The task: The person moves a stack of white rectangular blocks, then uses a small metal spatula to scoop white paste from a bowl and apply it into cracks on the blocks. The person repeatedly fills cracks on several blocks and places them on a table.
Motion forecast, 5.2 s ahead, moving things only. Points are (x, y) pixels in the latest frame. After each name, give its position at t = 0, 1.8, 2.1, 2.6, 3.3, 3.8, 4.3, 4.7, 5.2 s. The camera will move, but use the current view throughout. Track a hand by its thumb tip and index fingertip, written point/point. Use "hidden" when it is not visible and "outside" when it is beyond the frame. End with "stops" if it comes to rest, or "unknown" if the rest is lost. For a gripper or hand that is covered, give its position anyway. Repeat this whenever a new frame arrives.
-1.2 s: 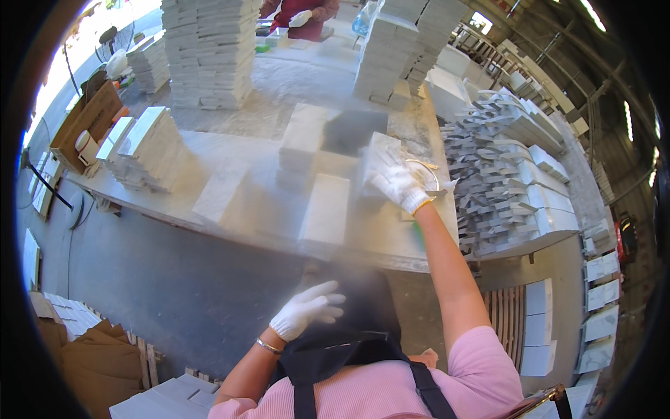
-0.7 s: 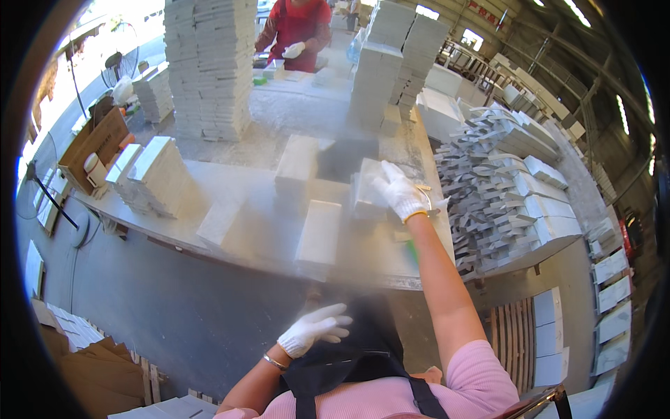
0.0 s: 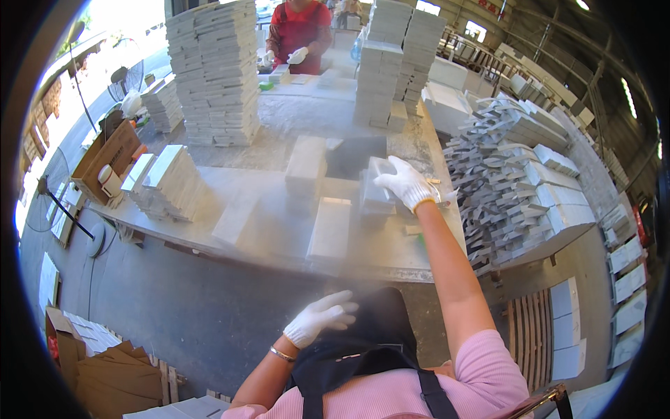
white marble tile: (379, 179) (377, 294) (369, 285) (367, 283) (376, 291) (378, 291) (386, 281) (394, 269) (390, 272)
small green box: (422, 243) (422, 243) (422, 243) (422, 243) (422, 243) (422, 243) (422, 243) (427, 243) (450, 229)
left hand: (342, 307)/(347, 293) (346, 267)/(391, 270) (334, 261)/(382, 259) (333, 262)/(379, 260) (344, 269)/(386, 269) (354, 270)/(379, 275) (383, 272)/(383, 268) (393, 255)/(391, 254) (392, 258)/(389, 260)
right hand: (376, 179)/(390, 157) (409, 269)/(391, 263) (406, 278)/(396, 268) (405, 288)/(399, 279) (389, 307)/(385, 302) (389, 308)/(384, 300) (396, 297)/(392, 292) (423, 259)/(436, 238) (431, 235)/(437, 224)

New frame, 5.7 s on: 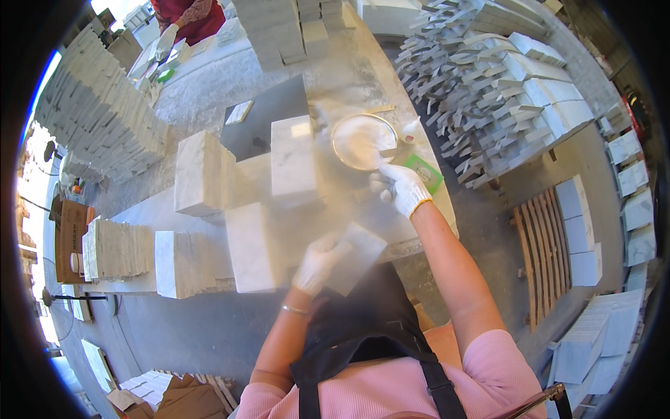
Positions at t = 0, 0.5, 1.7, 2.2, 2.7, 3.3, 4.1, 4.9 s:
white marble tile: (353, 259) (352, 259) (362, 231) stops
round metal bowl of white paste: (364, 141) (362, 155) (365, 174) stops
small flat metal spatula: (390, 153) (390, 153) (389, 181) (378, 189) stops
left hand: (348, 245)/(350, 239) (349, 246)/(352, 239) (360, 218)/(355, 216) stops
right hand: (380, 160)/(377, 169) (373, 178)/(374, 181) (404, 179)/(402, 174) (391, 185)/(389, 184) stops

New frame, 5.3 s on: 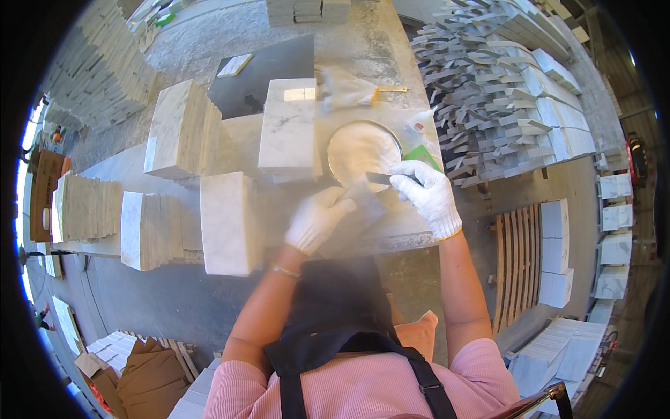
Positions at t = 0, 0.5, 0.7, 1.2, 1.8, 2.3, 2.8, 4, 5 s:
small flat metal spatula: (380, 178) (377, 183) (378, 185) (381, 181) (382, 177) (381, 174) (378, 184) (395, 182) (395, 182)
small white squeeze bottle: (418, 123) (418, 123) (418, 123) (418, 123) (418, 123) (418, 123) (418, 123) (426, 119) (403, 193)
right hand: (395, 179)/(393, 170) (396, 183)/(394, 177) (397, 186)/(394, 180) (402, 183)/(399, 176) (397, 177)/(395, 171) (399, 178)/(398, 168) (397, 185)/(394, 178) (418, 123)/(421, 119) (395, 204)/(394, 186)

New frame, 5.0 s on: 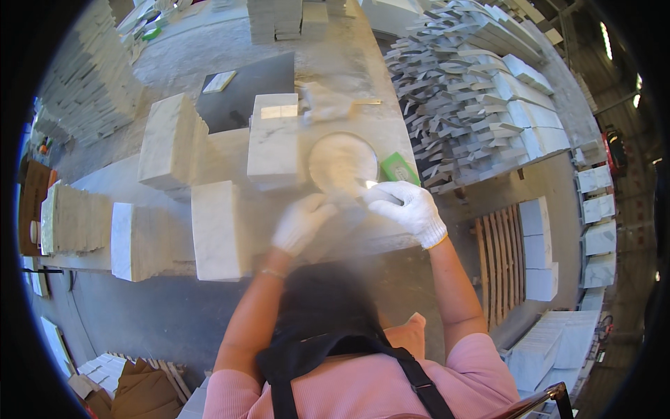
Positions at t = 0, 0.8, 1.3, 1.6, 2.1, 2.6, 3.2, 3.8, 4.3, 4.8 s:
small white squeeze bottle: (381, 196) (379, 198) (378, 198) (378, 197) (414, 169) (387, 135) stops
right hand: (374, 207)/(372, 192) (371, 209)/(372, 196) (372, 209)/(372, 196) (372, 208)/(372, 196) (410, 179)/(411, 162) (379, 145)/(384, 138) (373, 192)/(376, 182) (379, 178)/(378, 172) (376, 175)/(371, 174) (379, 180)/(374, 174)

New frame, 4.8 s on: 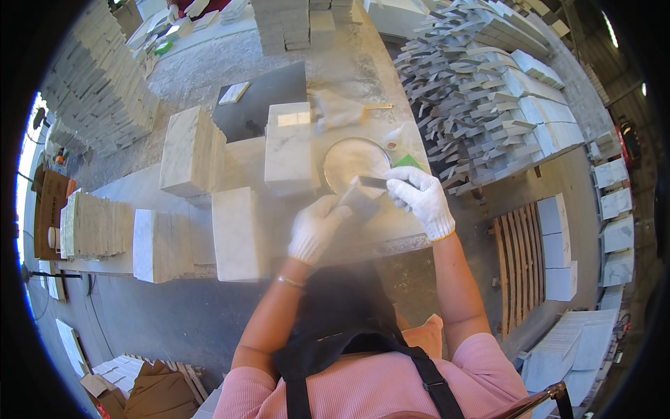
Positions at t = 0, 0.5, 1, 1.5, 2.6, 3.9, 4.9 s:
small flat metal spatula: (374, 182) (373, 181) (375, 177) (387, 187) stops
small white squeeze bottle: (393, 138) (393, 138) (393, 138) (393, 138) (390, 201) (389, 197) (420, 158)
right hand: (392, 182)/(387, 176) (390, 184)/(386, 176) (394, 182)/(391, 173) (397, 167)/(403, 162) (383, 211)/(381, 194) (383, 206)/(382, 195) (418, 163)/(420, 149)

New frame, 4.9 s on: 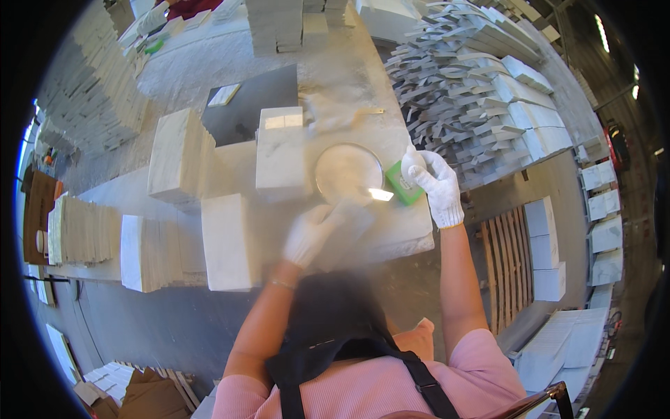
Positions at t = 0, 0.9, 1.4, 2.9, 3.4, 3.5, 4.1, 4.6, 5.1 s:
white marble tile: (341, 230) (340, 236) (340, 235) (351, 204) (350, 213) (325, 217) (242, 254) (256, 257) (264, 262)
small flat metal spatula: (380, 194) (380, 194) (368, 185) (390, 199) (390, 201) (378, 206) (290, 239) (302, 240) (280, 244)
small white squeeze bottle: (412, 164) (381, 145) stops
left hand: (341, 219)/(336, 215) (338, 220)/(336, 215) (338, 217)/(335, 212) (344, 184)/(359, 189) (349, 202)/(352, 178) (323, 205)/(319, 180) (245, 242)/(241, 236) (251, 247)/(244, 218) (248, 235)/(243, 210)
right hand: (410, 169)/(412, 155) (394, 174)/(396, 167) (379, 186)/(378, 181) (409, 209)/(412, 191) (410, 207)/(406, 196) (402, 206)/(397, 194) (317, 234)/(316, 220) (326, 245)/(322, 232) (304, 237)/(293, 227)

